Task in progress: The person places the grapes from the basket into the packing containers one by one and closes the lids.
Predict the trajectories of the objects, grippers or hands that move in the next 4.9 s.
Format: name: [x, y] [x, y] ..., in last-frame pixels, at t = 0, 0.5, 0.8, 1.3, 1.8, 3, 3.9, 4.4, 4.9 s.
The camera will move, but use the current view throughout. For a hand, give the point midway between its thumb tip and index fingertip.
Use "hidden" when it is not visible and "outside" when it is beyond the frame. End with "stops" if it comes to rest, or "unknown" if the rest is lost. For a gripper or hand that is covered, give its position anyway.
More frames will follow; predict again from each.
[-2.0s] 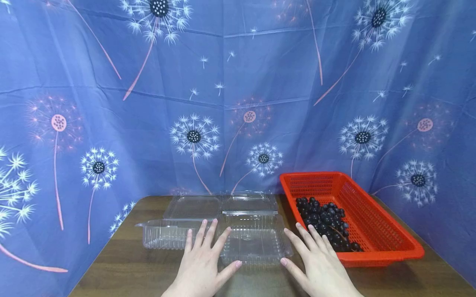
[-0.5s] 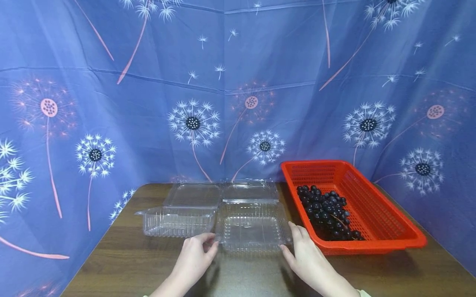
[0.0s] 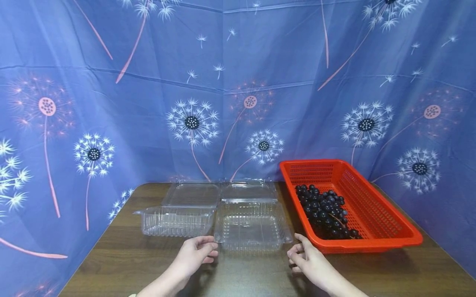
clear plastic clamshell container: [251, 216] [251, 216] [251, 215] [251, 216] [252, 220] [254, 235] [255, 240] stops
right hand: [296, 246] [294, 241] [295, 237] [294, 237] [296, 242] [307, 264] [305, 274] [312, 285] [310, 284]

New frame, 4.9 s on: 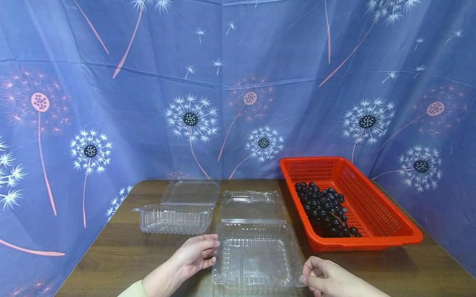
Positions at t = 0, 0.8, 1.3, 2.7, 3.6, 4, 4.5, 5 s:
right hand: [310, 283] [312, 260] [316, 226] [321, 205] [317, 214] [318, 214] [320, 214] [320, 211]

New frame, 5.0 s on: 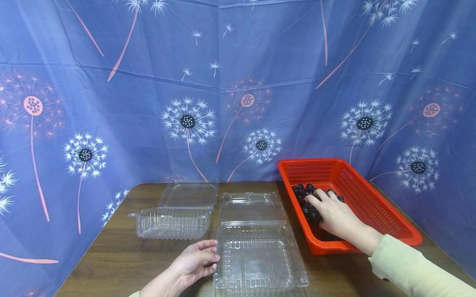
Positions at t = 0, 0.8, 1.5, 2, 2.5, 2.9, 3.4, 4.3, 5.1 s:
bunch of black grapes: [315, 204] [314, 203] [315, 198] [315, 193] [316, 188] [316, 184] [317, 178] [317, 171] [313, 168]
right hand: [319, 213] [322, 211] [327, 203] [326, 195] [327, 188] [330, 183] [333, 178] [333, 169] [331, 168]

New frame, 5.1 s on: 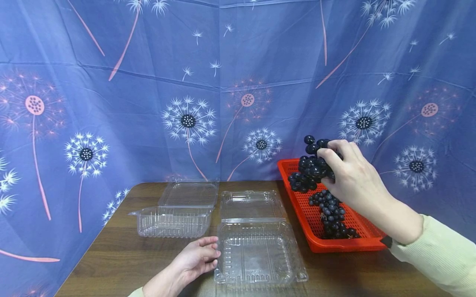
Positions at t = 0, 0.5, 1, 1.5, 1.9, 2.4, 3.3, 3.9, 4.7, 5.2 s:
bunch of black grapes: [312, 167] [306, 168] [294, 176] [280, 190] [268, 205] [254, 222] [250, 242] [249, 241] [251, 241] [253, 244]
right hand: [330, 166] [325, 169] [315, 178] [299, 192] [286, 206] [277, 227] [262, 244] [263, 236] [269, 228] [268, 232]

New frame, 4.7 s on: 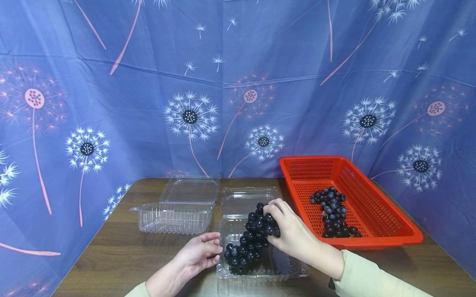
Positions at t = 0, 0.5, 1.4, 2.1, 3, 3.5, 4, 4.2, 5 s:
right hand: [271, 227] [270, 231] [275, 239] [273, 257] [270, 260] [272, 252] [253, 257] [246, 257] [243, 262]

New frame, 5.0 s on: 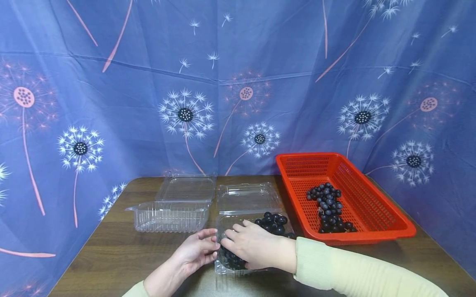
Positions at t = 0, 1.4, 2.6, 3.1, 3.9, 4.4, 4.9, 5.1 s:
right hand: [241, 259] [244, 257] [242, 264] [240, 264] [248, 258] [257, 255] [263, 232] [262, 218]

